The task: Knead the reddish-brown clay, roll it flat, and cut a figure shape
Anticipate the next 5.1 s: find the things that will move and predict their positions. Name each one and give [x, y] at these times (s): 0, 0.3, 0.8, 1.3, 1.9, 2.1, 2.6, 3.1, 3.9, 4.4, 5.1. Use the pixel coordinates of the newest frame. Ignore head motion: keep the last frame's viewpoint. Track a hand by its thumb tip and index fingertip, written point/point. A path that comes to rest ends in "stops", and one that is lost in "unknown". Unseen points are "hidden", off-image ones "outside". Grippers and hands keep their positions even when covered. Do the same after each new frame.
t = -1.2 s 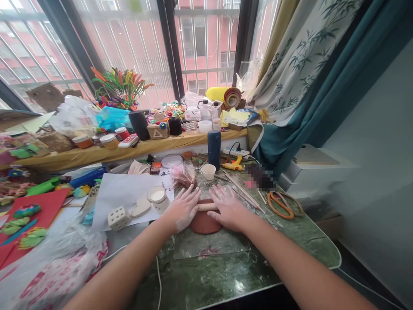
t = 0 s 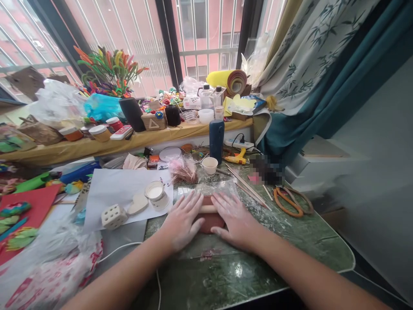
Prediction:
wooden rolling pin: [208, 209] [206, 199] [206, 212] [206, 218] [206, 222] [206, 210] [206, 221] [206, 217] [207, 210] [206, 194] [209, 208]
left hand: [203, 221]/[205, 198] [202, 194]/[204, 182] [206, 232]/[203, 202] [204, 248]/[202, 214] [203, 269]/[201, 223] [205, 234]/[201, 202] [203, 263]/[201, 220] [203, 259]/[202, 217] [202, 239]/[201, 206] [204, 197]/[202, 179] [205, 233]/[202, 203]
right hand: [211, 231]/[210, 199] [208, 200]/[209, 183] [212, 240]/[211, 206] [215, 255]/[213, 217] [218, 264]/[215, 223] [213, 231]/[212, 202] [216, 257]/[214, 219] [216, 250]/[216, 214] [214, 233]/[216, 204] [209, 189]/[213, 177] [215, 227]/[216, 200]

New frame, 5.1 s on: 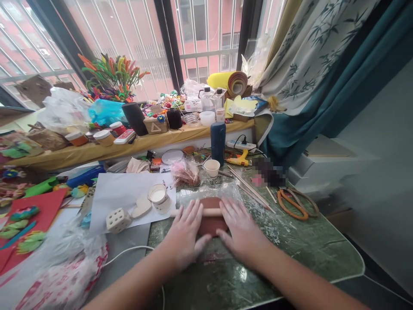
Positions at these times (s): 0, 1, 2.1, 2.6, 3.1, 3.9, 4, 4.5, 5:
wooden rolling pin: [212, 212] [206, 214] [205, 229] [207, 227] [208, 215] [209, 207] [209, 217] [209, 205] [211, 230]
left hand: [209, 237]/[205, 206] [202, 193]/[201, 183] [185, 234]/[191, 230] [194, 246]/[193, 218] [201, 226]/[196, 202] [202, 209]/[199, 188] [203, 231]/[199, 203] [202, 204]/[196, 184] [204, 272]/[198, 231]
right hand: [219, 231]/[219, 204] [215, 198]/[217, 183] [236, 238]/[222, 227] [230, 248]/[221, 223] [225, 219]/[218, 202] [219, 207]/[219, 191] [223, 227]/[221, 205] [218, 203]/[218, 187] [230, 272]/[228, 232]

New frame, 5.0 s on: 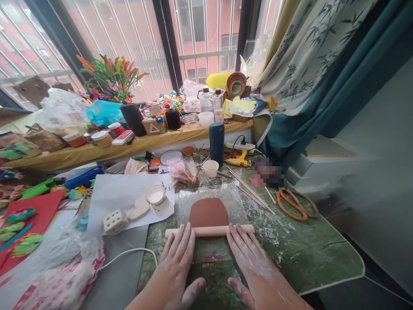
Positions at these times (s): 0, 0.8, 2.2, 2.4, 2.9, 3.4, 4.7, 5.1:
wooden rolling pin: [210, 231] [210, 221] [211, 222] [208, 207] [211, 213] [211, 219] [210, 209] [211, 214]
left hand: [202, 274]/[197, 232] [201, 247]/[198, 215] [199, 253]/[198, 219] [200, 218]/[200, 196] [200, 231]/[200, 205] [199, 248]/[199, 216] [202, 225]/[197, 199] [204, 236]/[198, 207]
right hand: [229, 273]/[227, 233] [228, 246]/[223, 218] [228, 252]/[227, 218] [222, 211]/[221, 193] [225, 226]/[222, 203] [227, 243]/[226, 213] [221, 218]/[223, 195] [222, 230]/[223, 203]

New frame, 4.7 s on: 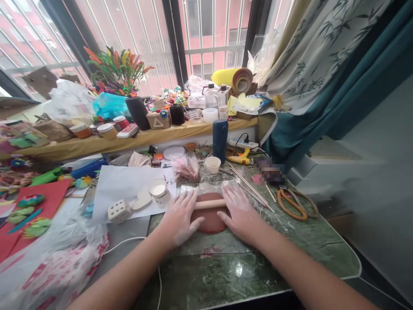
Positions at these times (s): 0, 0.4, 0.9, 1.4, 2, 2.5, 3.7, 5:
wooden rolling pin: [210, 204] [210, 210] [211, 218] [207, 197] [207, 197] [208, 215] [217, 207] [209, 222]
left hand: [202, 219]/[197, 194] [203, 229]/[198, 202] [203, 256]/[202, 218] [203, 201]/[201, 184] [201, 202]/[202, 189] [192, 238]/[194, 209] [194, 199]/[202, 192] [196, 223]/[193, 195]
right hand: [221, 213]/[223, 192] [221, 224]/[223, 199] [225, 250]/[226, 215] [215, 194]/[219, 180] [216, 199]/[218, 184] [223, 245]/[222, 214] [238, 227]/[230, 215] [195, 229]/[195, 205]

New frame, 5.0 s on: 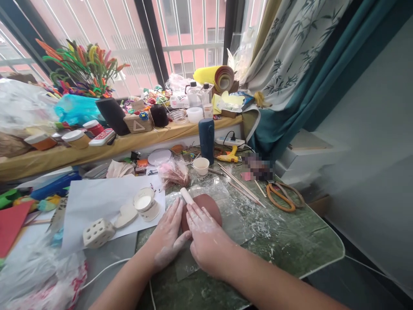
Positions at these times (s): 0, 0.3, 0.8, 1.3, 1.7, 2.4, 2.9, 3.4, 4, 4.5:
wooden rolling pin: [204, 228] [213, 217] [213, 215] [205, 225] [203, 225] [196, 233] [196, 233] [221, 216] [226, 212] [225, 213]
clear plastic sheet: [229, 222] [229, 222] [229, 222] [229, 222] [229, 222] [229, 222] [207, 247] [212, 245] stops
left hand: [190, 232]/[184, 202] [195, 249]/[184, 203] [191, 268]/[183, 205] [192, 259]/[181, 203] [192, 258]/[179, 203] [192, 242]/[184, 202] [182, 202]/[183, 199] [185, 211]/[188, 209] [218, 217]/[209, 193] [218, 218]/[210, 193]
right hand: [190, 239]/[187, 213] [207, 227]/[201, 199] [203, 225]/[205, 197] [185, 243]/[190, 206] [186, 246]/[194, 207] [218, 200]/[213, 191] [223, 195]/[216, 189] [215, 218]/[212, 191] [223, 210]/[215, 188] [223, 210]/[214, 191]

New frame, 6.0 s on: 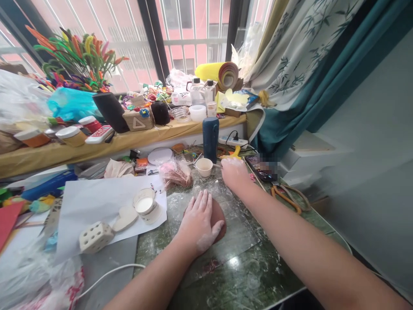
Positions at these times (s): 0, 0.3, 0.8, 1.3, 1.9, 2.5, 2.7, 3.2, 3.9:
pen-shaped clay carving tool: [229, 159] [233, 177] [224, 197] [230, 199] [212, 197] [208, 198] [208, 196] [202, 198] [199, 201]
right hand: [225, 168]/[224, 169] [235, 185]/[233, 184] [225, 203]/[220, 195] [226, 206]/[226, 198] [204, 197]/[207, 203] [200, 199]/[203, 202] [202, 195]/[203, 202] [197, 195]/[199, 203] [193, 200]/[195, 208]

